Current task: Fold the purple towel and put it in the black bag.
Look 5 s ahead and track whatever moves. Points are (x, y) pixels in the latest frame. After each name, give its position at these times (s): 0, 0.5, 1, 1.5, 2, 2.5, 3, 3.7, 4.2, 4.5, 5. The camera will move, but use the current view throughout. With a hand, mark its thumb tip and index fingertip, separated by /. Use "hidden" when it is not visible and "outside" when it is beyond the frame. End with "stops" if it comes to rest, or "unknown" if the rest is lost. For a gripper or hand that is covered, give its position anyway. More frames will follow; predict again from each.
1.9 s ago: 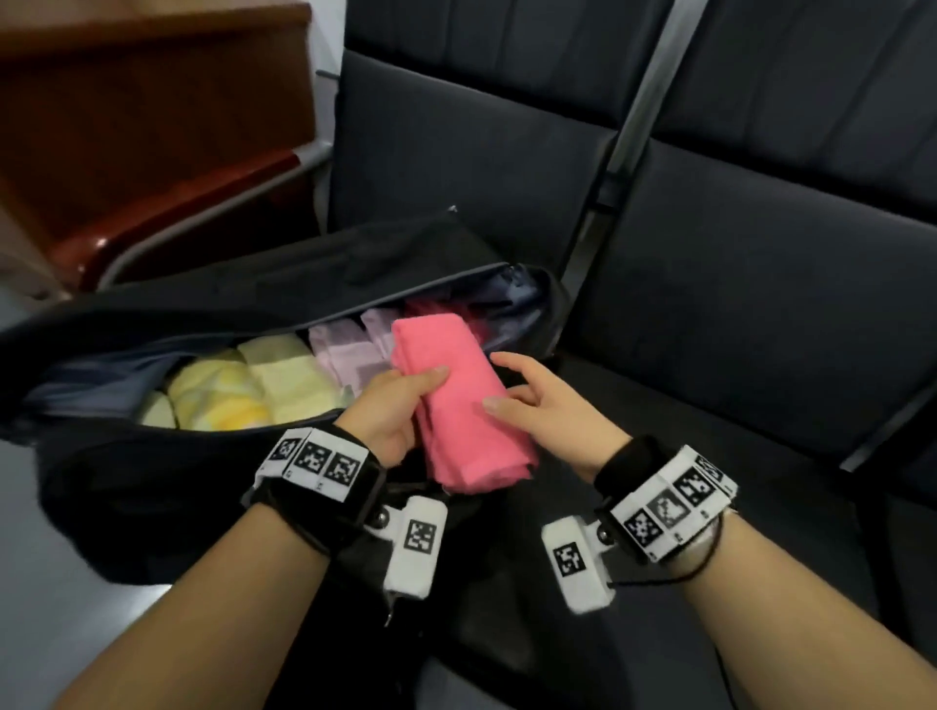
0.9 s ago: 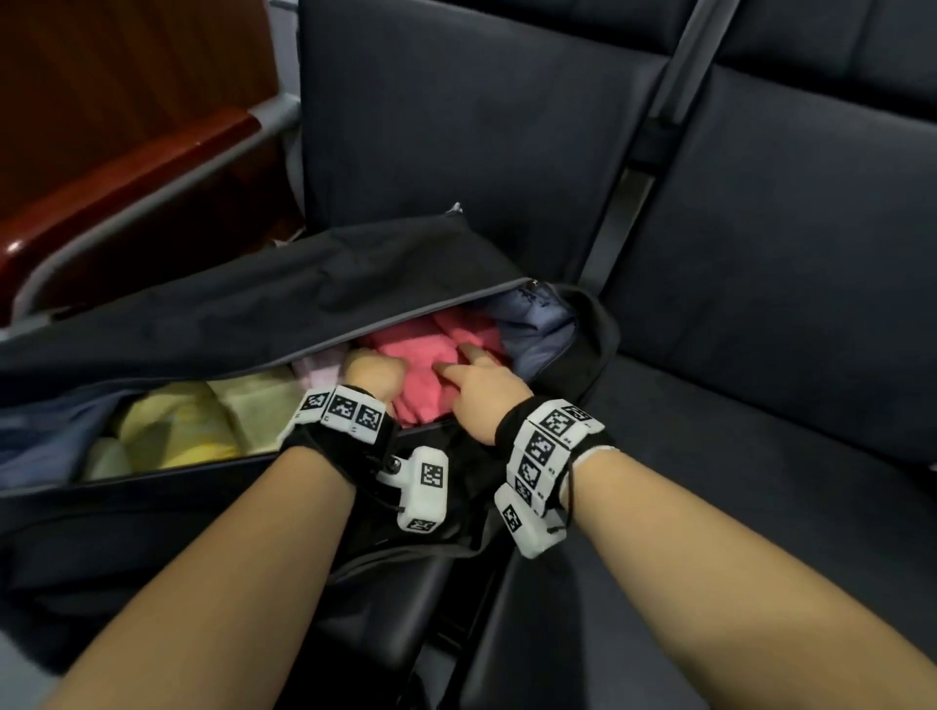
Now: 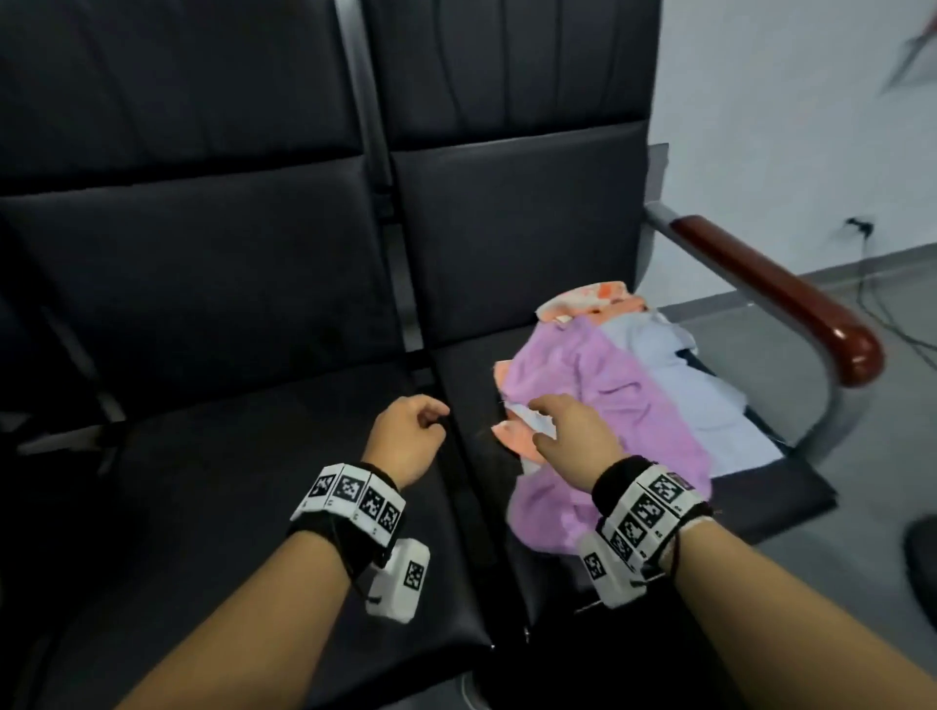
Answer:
purple towel: (608, 403) (581, 427) (581, 446) (526, 446) (409, 451) (280, 585) (300, 580) (291, 564) (294, 532) (292, 523) (329, 592)
left hand: (436, 431)/(450, 415) (515, 445)/(533, 431) (583, 446)/(580, 401) (474, 383)/(477, 390) (347, 430)/(387, 435) (90, 653)/(119, 630) (104, 709)/(112, 672) (51, 647)/(46, 652) outside outside (139, 640)/(173, 585)
right hand: (539, 436)/(531, 407) (597, 425)/(593, 430) (578, 371)/(574, 372) (599, 339)/(598, 346) (392, 442)/(367, 367) (158, 649)/(157, 620) (187, 601)/(170, 609) (181, 618)/(189, 624) (239, 504)/(244, 514) (312, 456)/(309, 477) (155, 651)/(158, 654)

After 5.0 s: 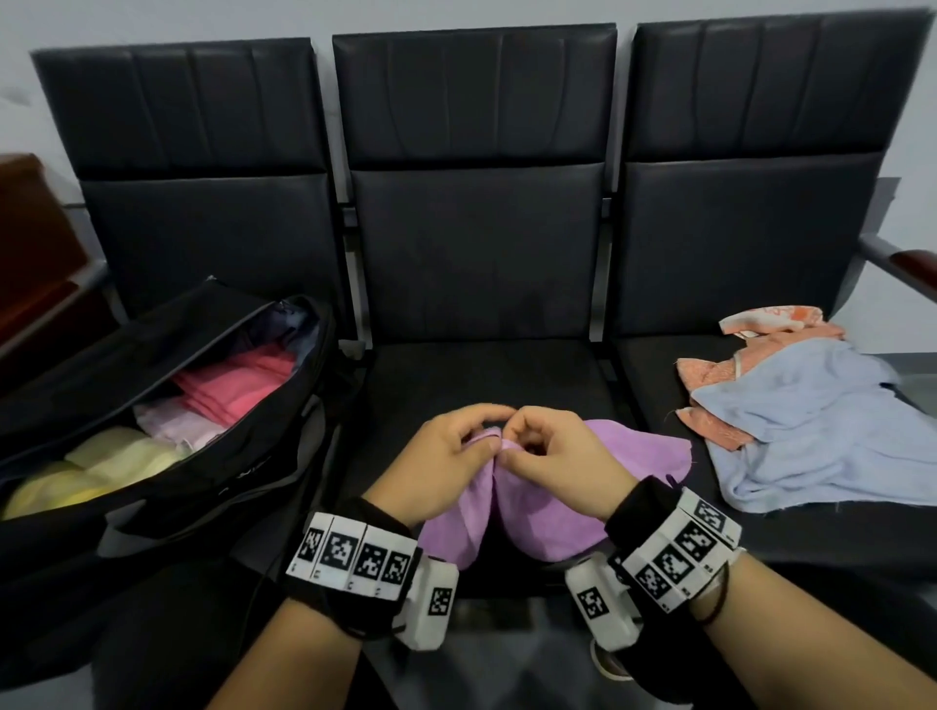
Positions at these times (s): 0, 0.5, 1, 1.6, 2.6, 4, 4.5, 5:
purple towel: (520, 505) (521, 500) (485, 450) (527, 446) (502, 513) (452, 467) (434, 428) (473, 397)
left hand: (498, 442)/(521, 414) (487, 439)/(492, 445) (345, 359)/(351, 360) (477, 352)/(492, 346) (501, 431)/(505, 427) (403, 381)/(426, 358) (310, 340)/(329, 315) (269, 320)/(291, 299)
right hand: (501, 454)/(507, 455) (517, 472)/(521, 471) (594, 448)/(601, 455) (583, 400)/(563, 391) (508, 460)/(504, 466) (552, 527)/(574, 521) (605, 413)/(603, 411) (653, 320)/(648, 315)

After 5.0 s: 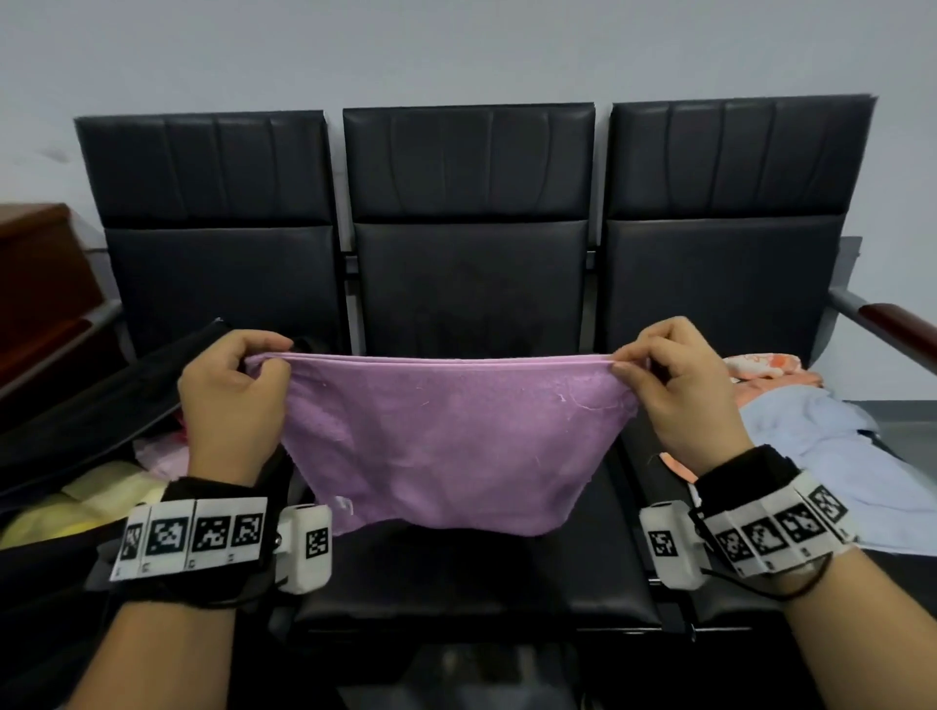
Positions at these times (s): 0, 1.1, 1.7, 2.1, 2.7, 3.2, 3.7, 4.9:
purple towel: (451, 436) (474, 457) (479, 543) (478, 528) (476, 534) (489, 535) (435, 536) (448, 518)
left hand: (268, 362)/(289, 344) (324, 450)/(338, 446) (352, 518)/(364, 510) (367, 474)/(380, 471) (368, 540)/(380, 532) (387, 525)/(403, 517) (403, 532)/(409, 531) (460, 590)/(455, 566)
right hand: (618, 368)/(613, 363) (613, 435)/(608, 439) (596, 481)/(590, 484) (584, 462)/(579, 462) (583, 532)/(592, 537) (586, 503)/(575, 497) (445, 535)/(447, 508) (495, 580)/(467, 569)

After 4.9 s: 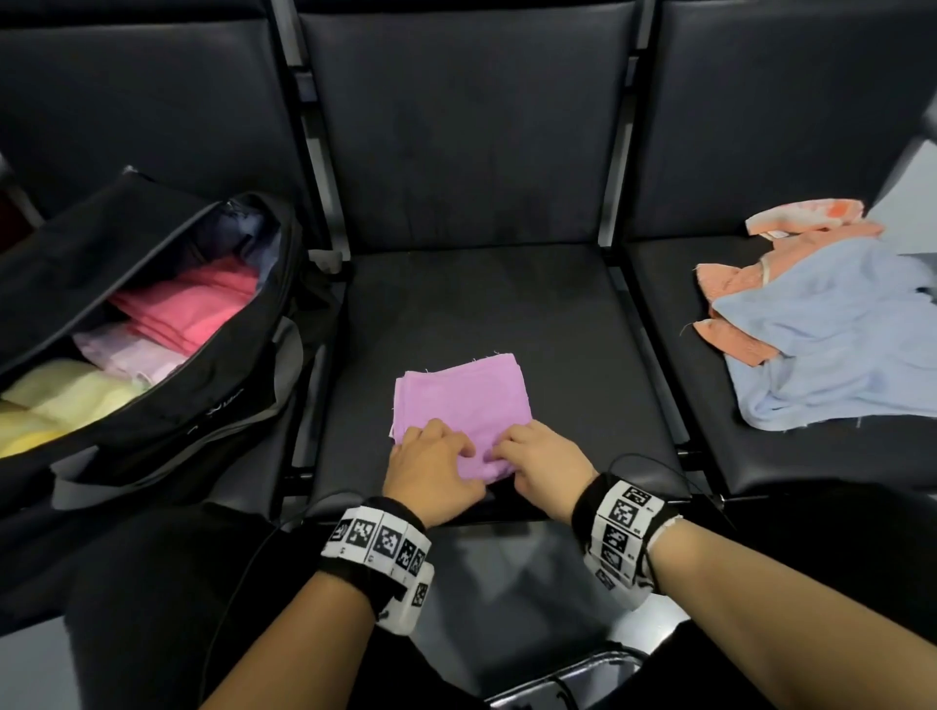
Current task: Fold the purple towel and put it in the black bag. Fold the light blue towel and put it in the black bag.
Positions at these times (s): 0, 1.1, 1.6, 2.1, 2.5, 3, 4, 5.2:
purple towel: (463, 407) (495, 426) (499, 438) (502, 447) (497, 442) (380, 383) (91, 337) hidden
left hand: (483, 481)/(474, 455) (445, 446)/(440, 444) (447, 427)/(440, 434) (444, 437)/(432, 433) (509, 467)/(511, 389) (402, 375)/(399, 351) (87, 340)/(107, 338) (607, 311)/(621, 293)
right hand: (519, 467)/(488, 457) (547, 424)/(546, 419) (542, 414)/(550, 390) (536, 422)/(549, 420) (498, 425)/(502, 396) (399, 344)/(401, 289) (118, 343)/(108, 313) (700, 333)/(689, 309)

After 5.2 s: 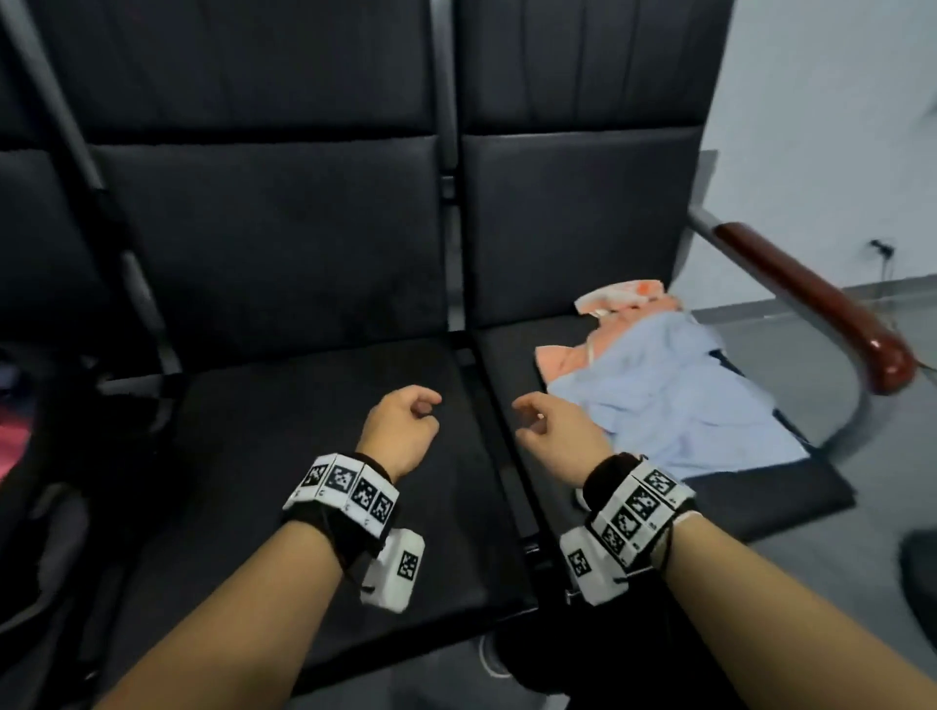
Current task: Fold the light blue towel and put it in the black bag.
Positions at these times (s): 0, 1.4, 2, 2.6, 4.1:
light blue striped towel: (659, 388) (664, 386) (584, 434) (454, 530) (229, 611)
left hand: (431, 423)/(443, 403) (547, 402)/(554, 409) (302, 483)/(321, 493) (106, 662)/(113, 673) outside
right hand: (518, 434)/(510, 410) (541, 440)/(546, 449) (455, 460)/(441, 428) (237, 574)/(258, 587) (361, 545)/(376, 564)

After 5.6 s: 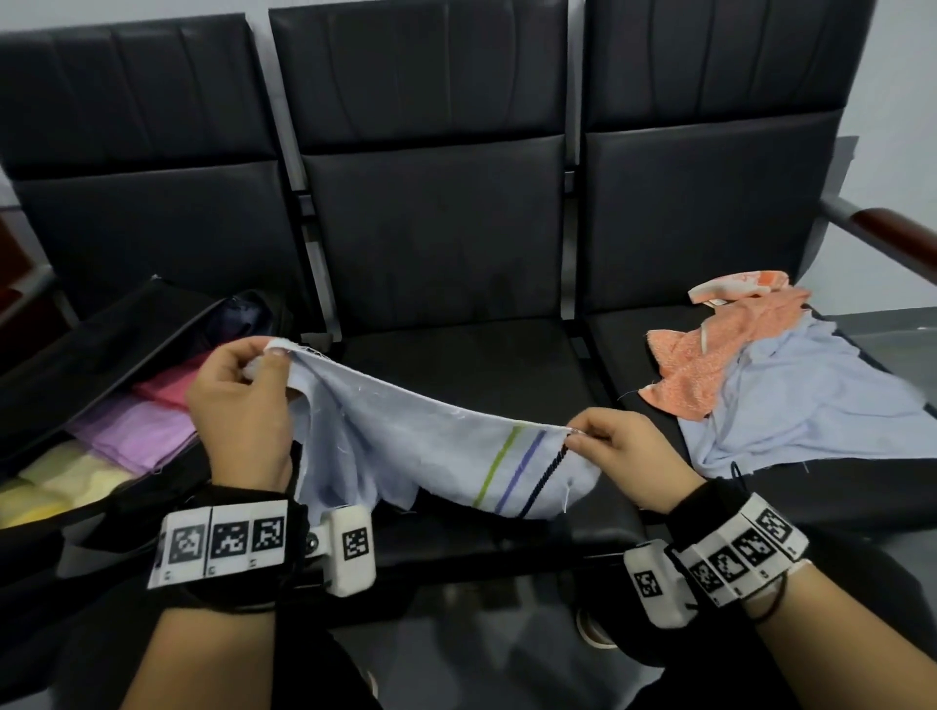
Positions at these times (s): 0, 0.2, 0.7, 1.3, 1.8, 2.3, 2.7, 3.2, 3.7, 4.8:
light blue striped towel: (417, 444) (426, 442) (468, 476) (467, 487) (439, 462) (399, 449) (407, 408) (424, 387) (426, 294) (464, 476)
left hand: (275, 348)/(278, 343) (358, 345)/(367, 336) (467, 419)/(474, 403) (473, 432)/(484, 419) (406, 392)/(418, 381) (287, 352)/(300, 336) (214, 314)/(223, 290) (188, 291)/(203, 263) (233, 224)/(248, 211) (337, 452)/(353, 443)
right hand: (566, 439)/(566, 444) (543, 408)/(528, 401) (492, 438)/(493, 449) (466, 428)/(479, 439) (501, 486)/(535, 484) (533, 464)/(539, 464) (559, 334)/(565, 336) (603, 252)/(597, 236) (601, 184)/(594, 172) (573, 402)/(573, 401)

